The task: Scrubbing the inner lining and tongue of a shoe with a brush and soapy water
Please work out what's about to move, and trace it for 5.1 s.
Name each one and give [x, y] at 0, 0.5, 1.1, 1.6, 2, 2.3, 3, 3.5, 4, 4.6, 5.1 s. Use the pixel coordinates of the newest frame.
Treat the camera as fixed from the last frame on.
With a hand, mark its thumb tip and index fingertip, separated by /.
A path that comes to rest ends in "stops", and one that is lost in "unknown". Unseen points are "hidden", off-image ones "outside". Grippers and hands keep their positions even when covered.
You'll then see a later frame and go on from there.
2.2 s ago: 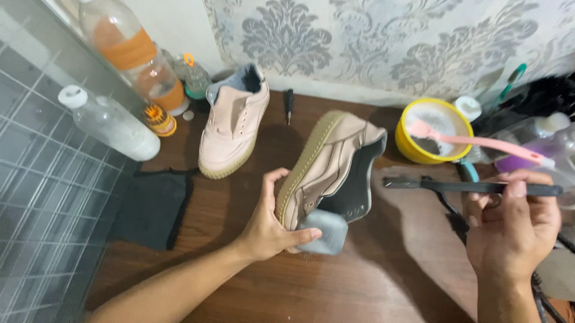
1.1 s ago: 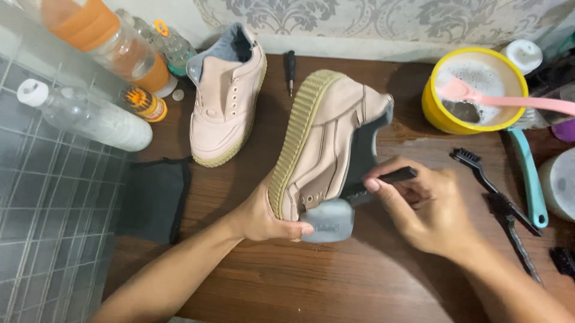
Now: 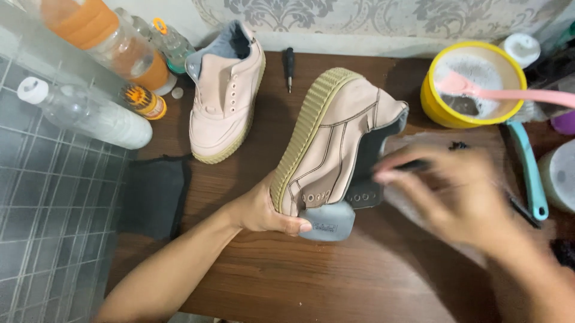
long black scrubbing brush: [382, 173] [371, 183] [387, 174] [365, 185] [421, 151] [407, 159] [367, 193] [391, 180] [430, 162] [414, 162] [399, 162]
left hand: [312, 229]/[328, 163] [311, 230]/[329, 166] [315, 230]/[321, 165] [313, 228]/[322, 161] [313, 229]/[326, 161] [311, 232]/[330, 173] [307, 232]/[329, 166] [307, 233]/[330, 179] [309, 234]/[332, 171] [316, 228]/[314, 171] [312, 227]/[326, 161]
right hand: [384, 175]/[385, 175] [385, 182]/[383, 176] [390, 172]/[395, 174] [386, 172]/[394, 178] [414, 151]/[421, 149] [400, 164]/[400, 162] [376, 192]/[375, 187] [402, 182]/[402, 176] [420, 165]/[426, 159] [417, 152]/[421, 160] [401, 165]/[404, 162]

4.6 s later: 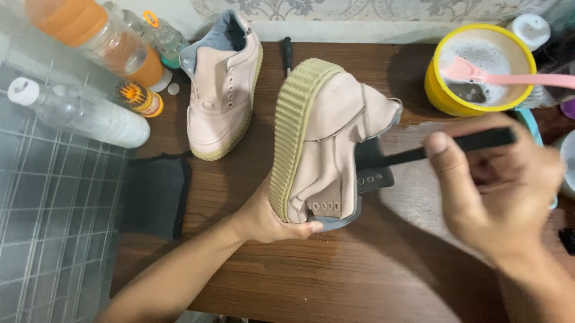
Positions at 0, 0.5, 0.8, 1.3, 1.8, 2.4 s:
pink sneaker with gum sole: [323, 144] [327, 137] stops
long black scrubbing brush: [420, 154] [404, 154] [418, 148] [379, 178] [363, 188] [366, 186]
left hand: [319, 224]/[316, 165] [315, 223]/[328, 155] [314, 223]/[323, 182] [310, 225]/[329, 160] stops
right hand: [423, 143]/[427, 152] [406, 158]/[409, 154] [412, 157]/[416, 151] [391, 181]/[390, 174] [389, 187]/[388, 178] [393, 177]/[391, 174]

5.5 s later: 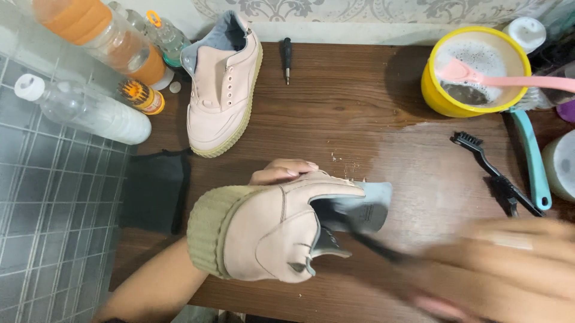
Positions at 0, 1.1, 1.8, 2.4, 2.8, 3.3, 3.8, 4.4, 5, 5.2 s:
pink sneaker with gum sole: [274, 224] [281, 212] [285, 215] [278, 218] [270, 204] [279, 210] [282, 222] [310, 192] stops
long black scrubbing brush: [391, 254] [386, 239] [369, 221] [365, 221] [383, 245] [360, 230] [385, 229] [409, 174] [404, 170] [370, 192]
left hand: [294, 204]/[290, 178] [253, 174]/[262, 146] [293, 223]/[298, 162] [309, 247]/[309, 168] [296, 212]/[309, 171] [294, 236]/[303, 184] [314, 180]/[329, 177] [278, 239]/[289, 239] stops
right hand: [381, 287]/[373, 255] [375, 254]/[379, 240] [379, 241]/[376, 229] [370, 257]/[371, 237] [375, 264]/[380, 252] [377, 255]/[362, 240] [393, 246]/[380, 228] [403, 185]/[398, 179] [397, 181]/[392, 177] [389, 189]/[386, 184]

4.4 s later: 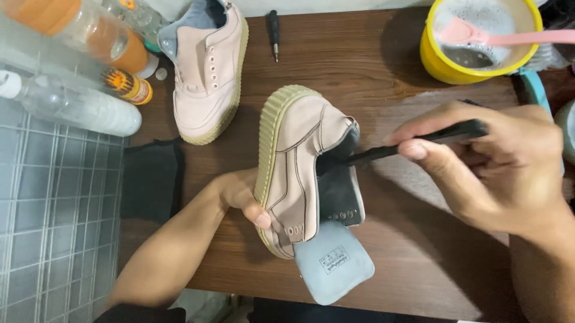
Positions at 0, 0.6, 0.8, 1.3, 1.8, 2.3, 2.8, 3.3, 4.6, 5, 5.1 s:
pink sneaker with gum sole: [301, 175] [303, 174] [303, 174] [294, 163] [286, 164] [280, 140] [279, 140] [278, 145] [269, 169] [277, 156] [257, 149]
long black scrubbing brush: [395, 150] [390, 146] [357, 171] [349, 184] [437, 143] [482, 149] [382, 195] [372, 190] [360, 240] [414, 193] [439, 169]
left hand: [269, 224]/[281, 224] [270, 222]/[285, 224] [269, 221]/[284, 222] [278, 221]/[305, 207] [288, 232]/[289, 220] [276, 186]/[296, 167] [258, 161]/[305, 152] [269, 185]/[306, 162] [273, 219]/[318, 207] [291, 180]/[310, 179] [264, 189]/[295, 155]
right hand: [388, 162]/[384, 155] [383, 158]/[378, 154] [375, 167]/[373, 162] [365, 176]/[365, 172] [435, 144]/[429, 137] [522, 149]/[483, 153] [371, 198]/[313, 164] [334, 200]/[323, 155] [314, 268]/[304, 200] [347, 211]/[353, 192] [373, 187]/[363, 154]

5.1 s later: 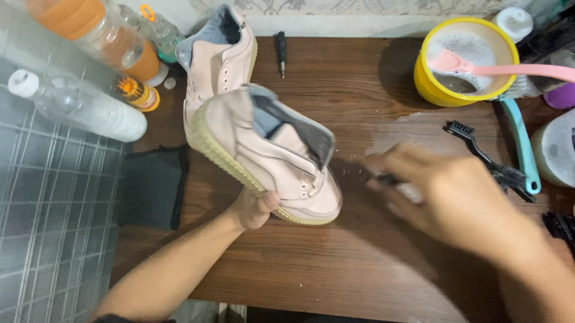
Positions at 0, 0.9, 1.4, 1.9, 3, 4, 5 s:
pink sneaker with gum sole: [268, 157] [285, 158] [294, 159] [298, 162] [304, 158] [315, 177] [302, 175]
long black scrubbing brush: [440, 179] [508, 99] [469, 155] [419, 110] [400, 149] [374, 154] [403, 135]
left hand: [274, 195]/[302, 164] [288, 187]/[307, 140] [287, 182]/[309, 149] [291, 186]/[316, 159] [297, 184]/[321, 147] [300, 190]/[329, 171] [285, 192]/[316, 161]
right hand: [380, 195]/[370, 165] [528, 92]/[525, 95] [512, 148]/[488, 147] [415, 104]/[411, 114] [420, 122]/[416, 133] [383, 129]/[379, 144] [404, 121]/[398, 133]

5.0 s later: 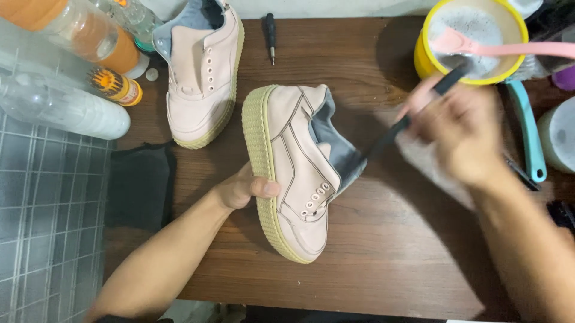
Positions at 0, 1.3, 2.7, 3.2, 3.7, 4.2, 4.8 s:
pink sneaker with gum sole: [295, 170] [292, 173] [304, 181] [298, 187] [299, 192] [297, 183] [299, 187]
long black scrubbing brush: [402, 124] [426, 113] [407, 118] [401, 138] [374, 169] [416, 129] [407, 134]
left hand: [277, 190]/[309, 154] [274, 190]/[305, 159] [279, 195]/[313, 176] [272, 205]/[310, 192] [272, 210]/[305, 198] [272, 207]/[313, 185] [271, 207]/[315, 178]
right hand: [404, 108]/[397, 122] [438, 91]/[429, 105] [407, 110]/[399, 121] [416, 124]/[406, 135] [387, 157]/[378, 164] [438, 102]/[424, 117] [408, 118]/[407, 134]

